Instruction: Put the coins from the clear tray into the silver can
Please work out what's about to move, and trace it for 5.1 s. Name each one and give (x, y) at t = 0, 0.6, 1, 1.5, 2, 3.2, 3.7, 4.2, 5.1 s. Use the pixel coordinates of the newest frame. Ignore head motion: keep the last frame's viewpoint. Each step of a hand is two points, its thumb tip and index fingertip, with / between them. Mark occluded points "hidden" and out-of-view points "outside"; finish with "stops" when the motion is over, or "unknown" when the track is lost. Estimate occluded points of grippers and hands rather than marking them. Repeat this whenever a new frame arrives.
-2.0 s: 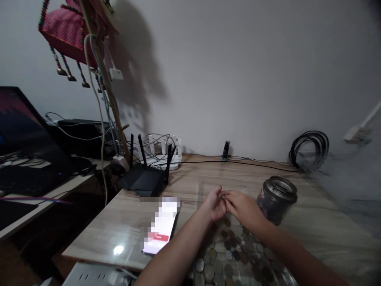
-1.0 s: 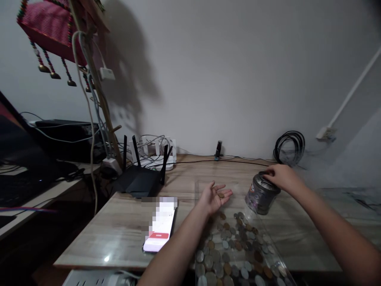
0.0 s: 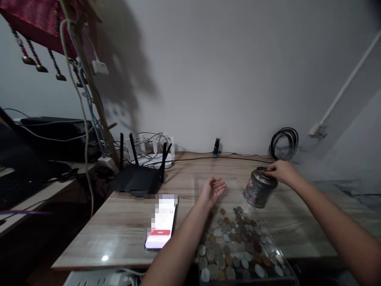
small coin: hidden hidden (223, 210) (233, 209) (265, 171) hidden hidden hidden hidden
left hand: (215, 178)/(221, 179) (222, 198)/(219, 197) (215, 214)/(213, 211) (222, 224)/(224, 222) (220, 220)/(219, 218) (230, 250)/(230, 240) (228, 249)/(233, 247) (228, 248)/(234, 248) (228, 241)/(229, 239)
right hand: (264, 172)/(267, 176) (236, 200)/(233, 201) (225, 212)/(223, 210) (238, 206)/(237, 204) (264, 174)/(266, 175) (256, 256)/(250, 250) (260, 263)/(250, 261) (265, 170)/(265, 171) (252, 214)/(246, 210)

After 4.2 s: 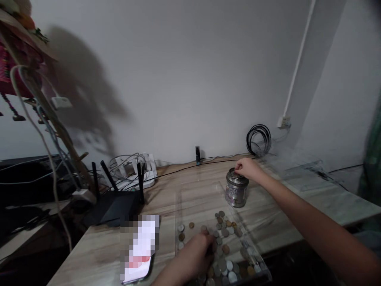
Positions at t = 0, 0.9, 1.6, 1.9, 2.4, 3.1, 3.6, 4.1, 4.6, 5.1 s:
handful of coins: hidden hidden hidden hidden hidden (210, 221) (196, 213) (169, 234) (158, 260) (153, 266)
left hand: (208, 257)/(214, 255) (208, 250)/(210, 247) (206, 282)/(213, 278) (199, 285)/(206, 281) (207, 276)/(212, 271) (214, 213)/(215, 212) (196, 203)/(198, 203) (168, 220)/(172, 217) (158, 247)/(160, 242) (154, 254)/(154, 248)
right hand: (237, 169)/(237, 170) (227, 215)/(223, 213) (249, 261)/(241, 259) (256, 261)/(246, 256) (254, 256)/(247, 257) (255, 258)/(250, 264) (216, 226)/(209, 213) (188, 266)/(184, 251) (194, 272)/(188, 264) (187, 267)/(182, 256)

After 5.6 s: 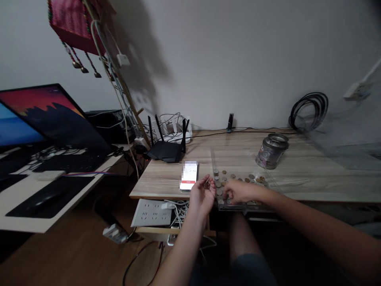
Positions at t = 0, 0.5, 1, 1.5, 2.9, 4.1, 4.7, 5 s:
handful of coins: (207, 186) (213, 179) (239, 157) (236, 151) (236, 155) stops
left hand: (207, 180)/(207, 176) (212, 172)/(215, 169) (239, 154)/(242, 151) (238, 145)/(239, 146) (238, 151)/(241, 150) (239, 156)/(244, 153) (231, 144)/(243, 148) (232, 145)/(243, 149)
right hand: (233, 204)/(225, 200) (231, 185)/(230, 184) (254, 140)/(252, 144) (261, 135)/(259, 136) (246, 148)/(243, 152) (280, 135)/(280, 137) (238, 155)/(235, 153) (239, 153)/(238, 156)

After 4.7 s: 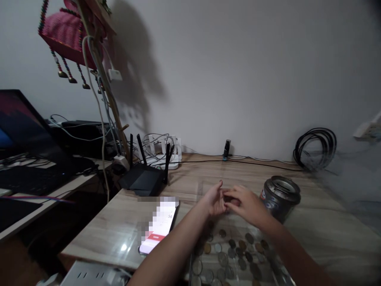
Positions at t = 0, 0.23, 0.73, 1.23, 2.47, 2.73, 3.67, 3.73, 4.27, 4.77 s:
silver coin: hidden hidden (227, 196) hidden (281, 185) (280, 184) hidden hidden hidden hidden
left hand: (222, 182)/(237, 191) (224, 184)/(236, 193) (224, 184)/(237, 194) (223, 181)/(239, 191) (220, 183)/(227, 186) (220, 183)/(227, 187) (205, 222)/(207, 217) (203, 226)/(204, 220) (201, 231)/(205, 222) (201, 227)/(206, 220)
right hand: (229, 202)/(225, 197) (231, 199)/(229, 202) (285, 182)/(283, 181) unknown

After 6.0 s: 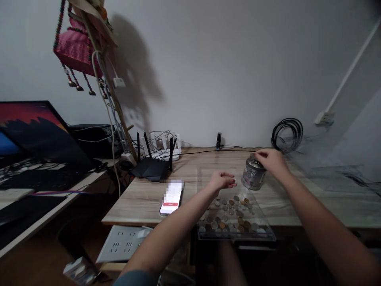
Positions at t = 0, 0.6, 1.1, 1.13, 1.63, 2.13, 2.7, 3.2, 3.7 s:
silver coin: (233, 179) (232, 176) (255, 153) (256, 153) hidden hidden hidden hidden hidden
left hand: (235, 181)/(234, 178) (231, 176)/(232, 173) (233, 180)/(233, 176) (231, 181)/(231, 178) (207, 193)/(210, 191) (209, 195)/(211, 194) (208, 194)/(209, 194) (208, 194)/(210, 194) (217, 198)/(215, 194)
right hand: (252, 157)/(251, 159) (243, 164)/(240, 164) (253, 156)/(250, 157) (255, 154)/(253, 155) (251, 157)/(250, 156) (241, 198)/(238, 199) (257, 157)/(259, 156) (248, 201)/(246, 199) (250, 209)/(248, 208)

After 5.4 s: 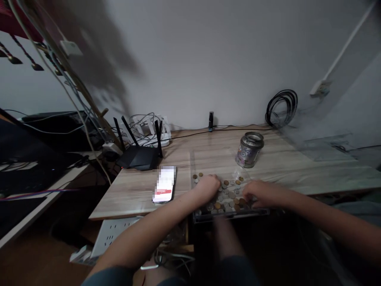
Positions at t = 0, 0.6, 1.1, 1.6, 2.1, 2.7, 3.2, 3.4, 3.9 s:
handful of coins: hidden hidden (222, 190) (215, 188) (226, 184) (218, 152) (217, 151) (217, 155) (220, 157)
silver coin: hidden hidden hidden hidden hidden hidden (217, 151) (218, 151) (253, 135)
left hand: (214, 186)/(215, 187) (210, 190)/(214, 190) (225, 183)/(229, 183) (218, 181)/(220, 179) (223, 176)/(229, 177) (218, 150)/(223, 149) (216, 144)/(219, 154) (217, 144)/(221, 155) (224, 152)/(227, 158)

